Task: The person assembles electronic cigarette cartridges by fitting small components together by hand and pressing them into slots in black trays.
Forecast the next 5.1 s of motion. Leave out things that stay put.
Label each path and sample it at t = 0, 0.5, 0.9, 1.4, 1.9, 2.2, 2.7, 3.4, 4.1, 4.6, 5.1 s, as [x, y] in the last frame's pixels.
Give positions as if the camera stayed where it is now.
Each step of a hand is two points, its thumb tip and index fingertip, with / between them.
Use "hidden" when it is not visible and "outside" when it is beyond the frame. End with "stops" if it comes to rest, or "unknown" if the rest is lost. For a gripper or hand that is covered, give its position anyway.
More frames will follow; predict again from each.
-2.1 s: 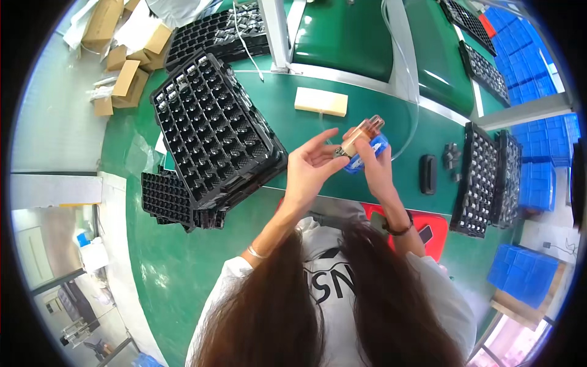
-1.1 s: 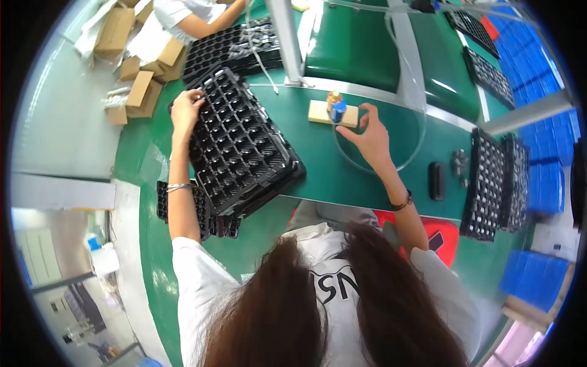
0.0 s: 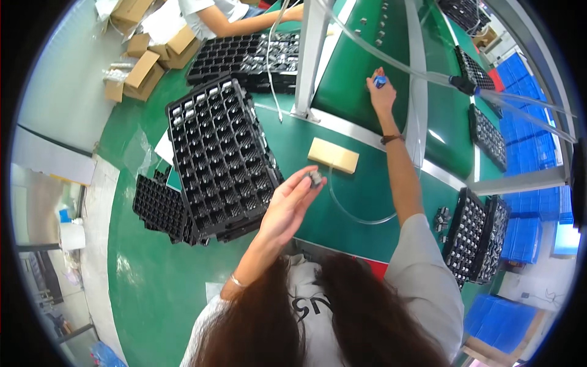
blue and amber handheld tester: [380, 81] [361, 174] [357, 188] [354, 154] [343, 150] [341, 149] [370, 99] [367, 121] [345, 193] [347, 150] [343, 151]
small grey cartridge: [316, 178] [329, 182] [334, 188] hidden hidden hidden hidden [378, 89] stops
small grey cartridge: hidden hidden hidden hidden hidden [183, 116] [182, 106] [306, 176] [321, 214] hidden hidden
left hand: [306, 180]/[316, 169] [328, 190]/[327, 172] [332, 197]/[331, 178] [216, 131]/[216, 118] [188, 112]/[186, 110] [190, 117]/[188, 109] [178, 106]/[179, 102] [306, 170]/[305, 152] [323, 204]/[321, 185] [181, 112]/[177, 106] [174, 116]/[173, 111]
right hand: [367, 79]/[377, 80] [354, 167]/[351, 156] [350, 183]/[349, 172] [343, 149]/[351, 141] [331, 164]/[358, 148] [331, 167]/[355, 149] [358, 99]/[367, 99] [368, 115]/[360, 114] [336, 194]/[329, 183] [333, 151]/[345, 143] [332, 164]/[355, 147]

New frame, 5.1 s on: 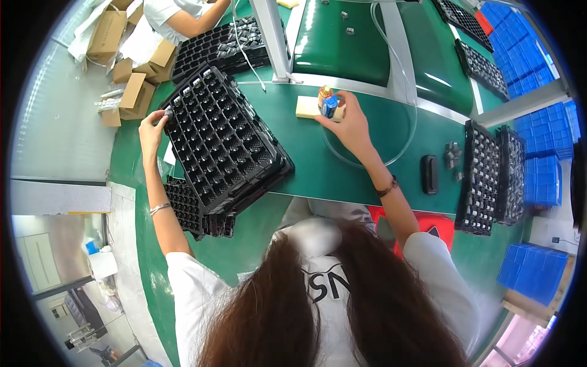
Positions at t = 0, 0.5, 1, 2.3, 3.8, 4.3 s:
blue and amber handheld tester: [327, 103] [350, 39] [348, 44] [337, 143] [331, 100] [345, 42]
small grey cartridge: [168, 113] [218, 139] [281, 130] [302, 158] hidden hidden
left hand: [166, 116]/[164, 113] [215, 149]/[225, 138] [286, 134]/[298, 124] [316, 156]/[308, 136] [181, 93]/[176, 86] [207, 74]/[204, 74]
right hand: [320, 117]/[339, 96] [337, 40]/[347, 37] [337, 38]/[344, 36] [329, 142]/[321, 135] [319, 113]/[338, 91] [332, 43]/[342, 39]

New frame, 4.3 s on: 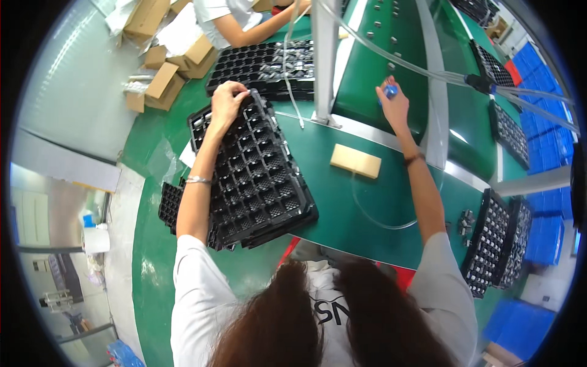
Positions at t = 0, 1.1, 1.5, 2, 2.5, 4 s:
blue and amber handheld tester: [390, 90] [379, 210] [372, 215] [372, 164] [361, 157] [397, 82]
small grey cartridge: [249, 93] [352, 219] [347, 224] [356, 170] hidden hidden
small grey cartridge: hidden hidden hidden hidden [219, 107] [289, 202]
left hand: [247, 93]/[243, 92] [352, 221]/[350, 197] [349, 223]/[347, 201] [306, 177]/[299, 156] [221, 106]/[221, 99] [277, 194]/[284, 179]
right hand: [377, 89]/[387, 85] [373, 210]/[366, 194] [363, 216]/[358, 199] [361, 162]/[367, 155] [354, 179]/[383, 155] [386, 82]/[396, 80]

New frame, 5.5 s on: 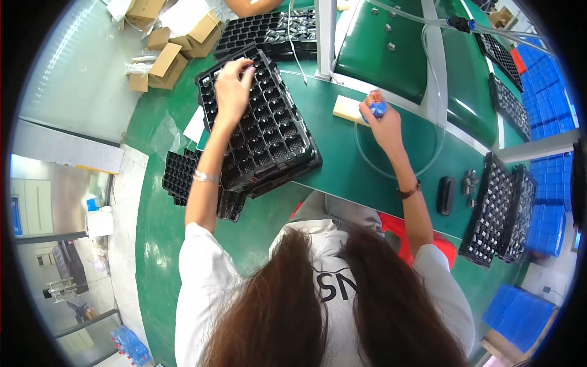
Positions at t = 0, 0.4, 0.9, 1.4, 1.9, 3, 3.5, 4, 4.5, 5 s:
blue and amber handheld tester: [376, 107] [367, 107] [367, 107] [414, 123] [542, 220] [509, 177] [394, 155] [380, 115] [369, 102] [359, 101]
small grey cartridge: hidden [239, 59] [279, 82] [360, 169] [340, 176] [389, 139] [373, 147] [360, 113] hidden hidden
left hand: [252, 69]/[249, 63] [241, 60]/[239, 57] [265, 80]/[268, 80] [342, 165]/[351, 165] [330, 162]/[333, 165] [368, 140]/[373, 136] [372, 158]/[370, 139] [324, 132]/[308, 105] [220, 72]/[216, 66] [208, 65]/[209, 64]
right hand: [361, 108]/[371, 105] [356, 126]/[379, 107] [356, 113]/[371, 103] [404, 117]/[410, 111] [537, 210]/[536, 216] [520, 172]/[514, 170] [395, 147]/[382, 144] [369, 109]/[371, 112] [355, 103]/[370, 98] [362, 129]/[381, 113]

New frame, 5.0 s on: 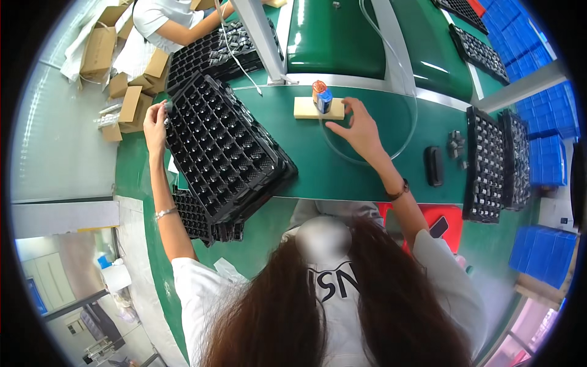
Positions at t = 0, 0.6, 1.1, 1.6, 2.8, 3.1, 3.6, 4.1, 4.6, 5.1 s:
blue and amber handheld tester: [322, 97] [324, 101] [337, 87] [352, 27] [354, 122] [352, 135] [347, 108] [332, 100] [331, 102] [350, 32]
small grey cartridge: [168, 107] [283, 157] [313, 157] [433, 264] [322, 129] [321, 146] hidden hidden hidden hidden
small grey cartridge: hidden hidden hidden hidden hidden hidden hidden [171, 118] [170, 116] [210, 136]
left hand: [167, 104]/[169, 102] [263, 156]/[278, 151] [305, 154]/[318, 146] [321, 358]/[406, 356] [329, 136]/[324, 124] [330, 150]/[326, 137] [269, 130]/[258, 112] [170, 123]/[167, 122] [168, 118]/[165, 116] [194, 133]/[206, 128]
right hand: [333, 125]/[349, 103] [319, 107]/[326, 96] [326, 87]/[333, 79] [342, 29]/[352, 22] [354, 112]/[340, 110] [346, 128]/[333, 126] [336, 106]/[334, 104] [318, 109]/[336, 92] [321, 116]/[338, 93] [337, 35]/[348, 32]

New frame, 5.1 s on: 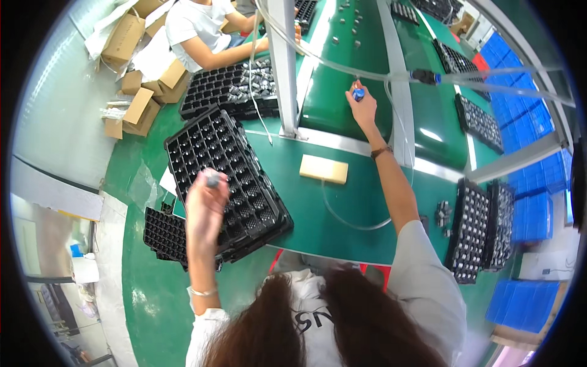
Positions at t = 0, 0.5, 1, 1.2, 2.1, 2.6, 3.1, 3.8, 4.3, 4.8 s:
blue and amber handheld tester: [358, 92] [357, 94] [345, 190] [342, 195] [331, 160] [330, 161] [338, 157] [371, 98] [361, 72] [364, 145]
black slotted plastic tray: [225, 181] [225, 181] [225, 181] [225, 181] [221, 183] [221, 182] [137, 256] [170, 234] [159, 237] [159, 237]
small grey cartridge: [213, 181] [296, 189] [320, 193] [317, 202] hidden hidden hidden hidden hidden hidden
small grey cartridge: hidden hidden hidden hidden hidden hidden hidden hidden [206, 196] [224, 201]
left hand: [197, 174]/[210, 172] [286, 184]/[300, 177] [321, 201]/[320, 183] [319, 208]/[317, 188] [189, 220]/[168, 211] [181, 220]/[176, 215] [148, 279]/[147, 281] [172, 250]/[166, 257] [213, 205]/[208, 197] [208, 201]/[218, 199]
right hand: [345, 94]/[355, 91] [347, 92]/[357, 87] [337, 190]/[331, 178] [333, 196]/[327, 184] [316, 166]/[329, 155] [325, 186]/[345, 165] [323, 162]/[335, 149] [360, 95]/[368, 91] [353, 76]/[363, 69] [354, 137]/[356, 131]

